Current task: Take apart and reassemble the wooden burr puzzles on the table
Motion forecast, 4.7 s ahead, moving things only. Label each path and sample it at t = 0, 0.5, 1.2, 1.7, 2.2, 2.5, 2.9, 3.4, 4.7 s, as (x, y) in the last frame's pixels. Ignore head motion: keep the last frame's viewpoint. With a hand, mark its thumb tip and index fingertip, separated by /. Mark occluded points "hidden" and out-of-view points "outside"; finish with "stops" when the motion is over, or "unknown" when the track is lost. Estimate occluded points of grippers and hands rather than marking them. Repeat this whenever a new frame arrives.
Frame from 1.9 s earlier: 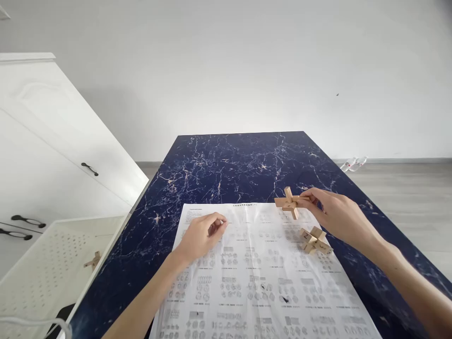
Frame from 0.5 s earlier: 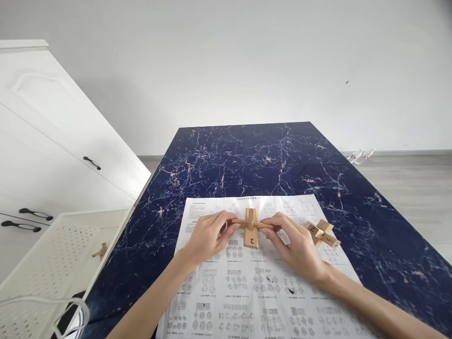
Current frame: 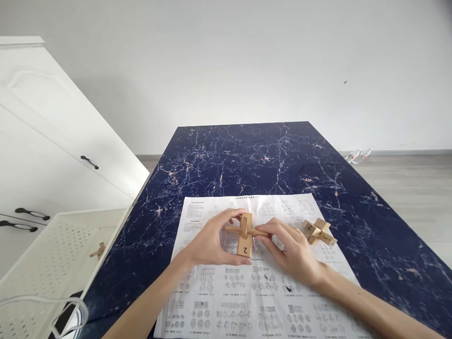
flat wooden slat with closed slot, marked 2: (245, 240) (245, 240) (244, 237) (247, 242) (246, 239) (247, 240) (240, 233) (234, 222) (232, 229)
flat notched wooden slat, marked 1: (246, 232) (247, 232) (250, 230) (254, 235) (252, 231) (250, 233) (250, 243) (254, 254) (248, 251)
flat notched wooden slat, marked 3: (244, 226) (244, 226) (240, 224) (241, 225) (240, 222) (241, 222) (241, 223) (225, 210) (253, 237)
left hand: (254, 270)/(251, 212) (254, 268)/(249, 216) (247, 271)/(250, 212) (251, 284)/(255, 220) (250, 271)/(253, 219) (254, 269)/(254, 221) (249, 268)/(252, 214) (228, 207)/(232, 217) (243, 228)/(243, 223)
right hand: (261, 235)/(257, 233) (259, 235)/(256, 233) (253, 243)/(248, 248) (255, 245)/(256, 252) (253, 237)/(257, 233) (261, 238)/(260, 247) (262, 243)/(259, 257) (266, 241)/(263, 257) (259, 241)/(255, 239)

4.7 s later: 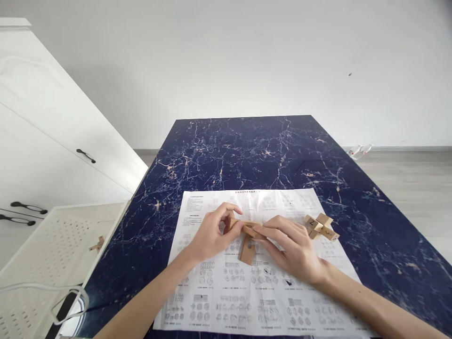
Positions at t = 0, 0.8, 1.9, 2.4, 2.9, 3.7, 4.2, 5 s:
flat wooden slat with closed slot, marked 2: (232, 223) (244, 222) (244, 219) (232, 203) (231, 247) (245, 256) (217, 230) (180, 219)
flat notched wooden slat, marked 1: (248, 249) (248, 249) (248, 249) (248, 249) (248, 249) (256, 253) (226, 225) (187, 212)
flat notched wooden slat, marked 3: (253, 232) (254, 234) (253, 236) (262, 231) (268, 250) (258, 233) (223, 212) (194, 204)
left hand: (243, 223)/(243, 218) (239, 218)/(238, 214) (239, 217)/(240, 211) (219, 198)/(222, 196) (236, 220)/(234, 226) (277, 287)/(261, 221) (236, 234)/(227, 209) (199, 227)/(189, 203)
right hand: (259, 236)/(255, 234) (265, 238)/(258, 240) (272, 241)/(258, 248) (275, 220)/(272, 229) (263, 222)/(271, 234) (263, 225)/(258, 225) (262, 226)/(258, 226) (259, 227)/(254, 227)

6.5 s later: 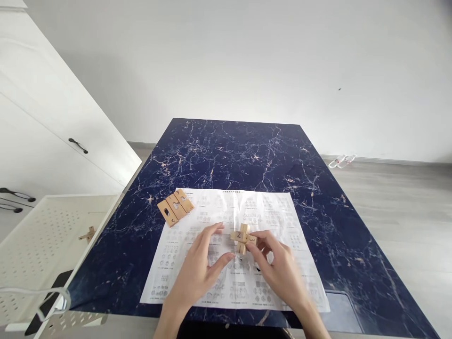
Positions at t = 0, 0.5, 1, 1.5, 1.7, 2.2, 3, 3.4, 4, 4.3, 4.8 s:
pale wooden block with wide notch: (243, 239) (221, 249) (221, 253) (220, 255) (220, 257) (216, 262) (216, 263) (224, 259) (223, 265) (226, 265) (176, 236)
pale wooden block with narrow neck: (245, 238) (226, 250) (226, 252) (225, 253) (225, 254) (223, 256) (223, 258) (232, 253) (231, 260) (233, 262) (231, 267)
wooden block with square notch: (244, 234) (220, 249) (220, 252) (217, 254) (215, 255) (211, 263) (208, 268) (215, 257) (213, 263) (215, 264) (218, 266)
left hand: (231, 253)/(223, 226) (217, 245)/(224, 233) (218, 246)/(228, 239) (216, 248)/(225, 254) (216, 246)/(224, 258) (212, 245)/(221, 266) (209, 237)/(223, 280) (236, 278)/(225, 240) (236, 284)/(229, 258) (242, 289)/(233, 250) (188, 241)/(169, 224)
right hand: (248, 243)/(247, 242) (230, 255)/(227, 245) (232, 257)/(227, 252) (230, 259)/(224, 255) (231, 259)/(223, 257) (228, 262)/(220, 257) (230, 260)/(220, 253) (235, 257)/(230, 251) (231, 266)/(229, 257) (236, 266)/(230, 259) (238, 268)/(234, 262)

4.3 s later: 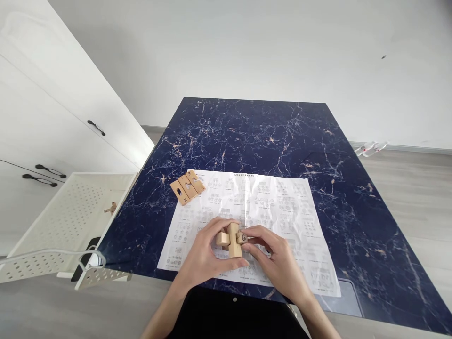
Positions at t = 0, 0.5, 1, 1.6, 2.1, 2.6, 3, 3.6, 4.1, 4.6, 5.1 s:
pale wooden block with wide notch: (234, 241) (186, 212) (172, 213) stops
pale wooden block with narrow neck: (242, 239) (239, 243) (238, 240) (225, 234) (194, 233) (190, 227) (182, 222) (183, 218) stops
wooden block with square notch: (223, 239) (226, 242) (228, 238) (219, 253) (197, 243) (168, 244) (161, 233) (158, 225) stops
left hand: (250, 263)/(242, 228) (198, 218)/(179, 201) (199, 234)/(197, 214) (221, 255)/(226, 246) (196, 262)/(210, 257) (173, 247)/(175, 238) (159, 218)/(158, 218) (223, 255)/(219, 262) (221, 244)/(218, 253) (222, 242)/(218, 251) (222, 239)/(218, 248)
right hand: (244, 243)/(238, 236) (245, 245)/(242, 240) (246, 241)/(243, 237) (232, 237)/(232, 236) (209, 227)/(206, 234) (206, 220)/(205, 218) (189, 217)/(187, 209) (260, 240)/(256, 240) (256, 241)/(251, 242) stops

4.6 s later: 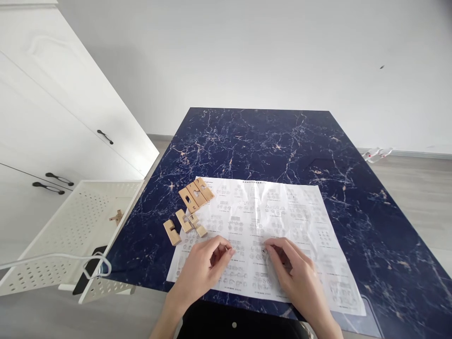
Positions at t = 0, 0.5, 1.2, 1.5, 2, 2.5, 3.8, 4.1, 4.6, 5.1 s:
flat wooden slat with closed slot, marked 2: (189, 201) (189, 201) (189, 201) (189, 201) (189, 201) (189, 201) (237, 222) (255, 243) (255, 245) (255, 252)
flat notched wooden slat, marked 1: (196, 195) (196, 195) (196, 195) (196, 195) (196, 195) (196, 195) (243, 213) (261, 231) stops
flat notched wooden slat, marked 3: (204, 189) (204, 189) (204, 189) (204, 189) (204, 189) (204, 189) (248, 205) (268, 222) (264, 221) (268, 225)
left hand: (235, 250)/(231, 260) (234, 247)/(230, 256) (234, 246)/(230, 257) (234, 246)/(230, 256) (235, 245)/(230, 256) (215, 236)/(214, 246) (237, 225)/(245, 206) (254, 246)/(264, 216) (252, 250)/(246, 238) (250, 255)/(249, 250)
right hand: (269, 248)/(264, 248) (268, 247)/(263, 248) (268, 249)/(263, 249) (268, 248)/(263, 248) (268, 248)/(263, 248) (269, 250)/(263, 251) (271, 249)/(264, 250) (281, 245)/(274, 244) (275, 230)/(272, 219) (275, 230)/(271, 232)

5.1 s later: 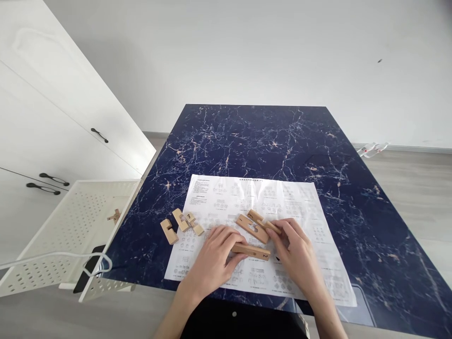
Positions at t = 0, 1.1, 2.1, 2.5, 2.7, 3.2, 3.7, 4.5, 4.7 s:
flat wooden slat with closed slot, marked 2: (251, 250) (221, 229) (244, 242) (243, 241) (236, 238) (232, 241) (226, 238) stops
flat notched wooden slat, marked 1: (253, 228) (253, 228) (253, 228) (253, 228) (251, 226) (253, 230) (251, 233) (244, 238) (243, 240)
flat notched wooden slat, marked 3: (264, 223) (237, 241) (240, 238) (237, 235) (232, 236) (232, 236) (222, 230) (223, 236) (222, 237)
left hand: (246, 253)/(245, 248) (218, 241)/(223, 226) (237, 260)/(249, 237) (234, 255)/(245, 234) (230, 247)/(240, 232) (229, 247)/(226, 223) (225, 243)/(222, 227) (223, 244)/(222, 233) (222, 245)/(222, 233)
right hand: (271, 228)/(267, 230) (243, 250)/(241, 256) (244, 247)/(243, 255) (244, 248)/(241, 253) (261, 238)/(260, 238) (258, 236)/(255, 232) (260, 238)/(249, 233) (247, 247)/(242, 250) (248, 249)/(243, 256)

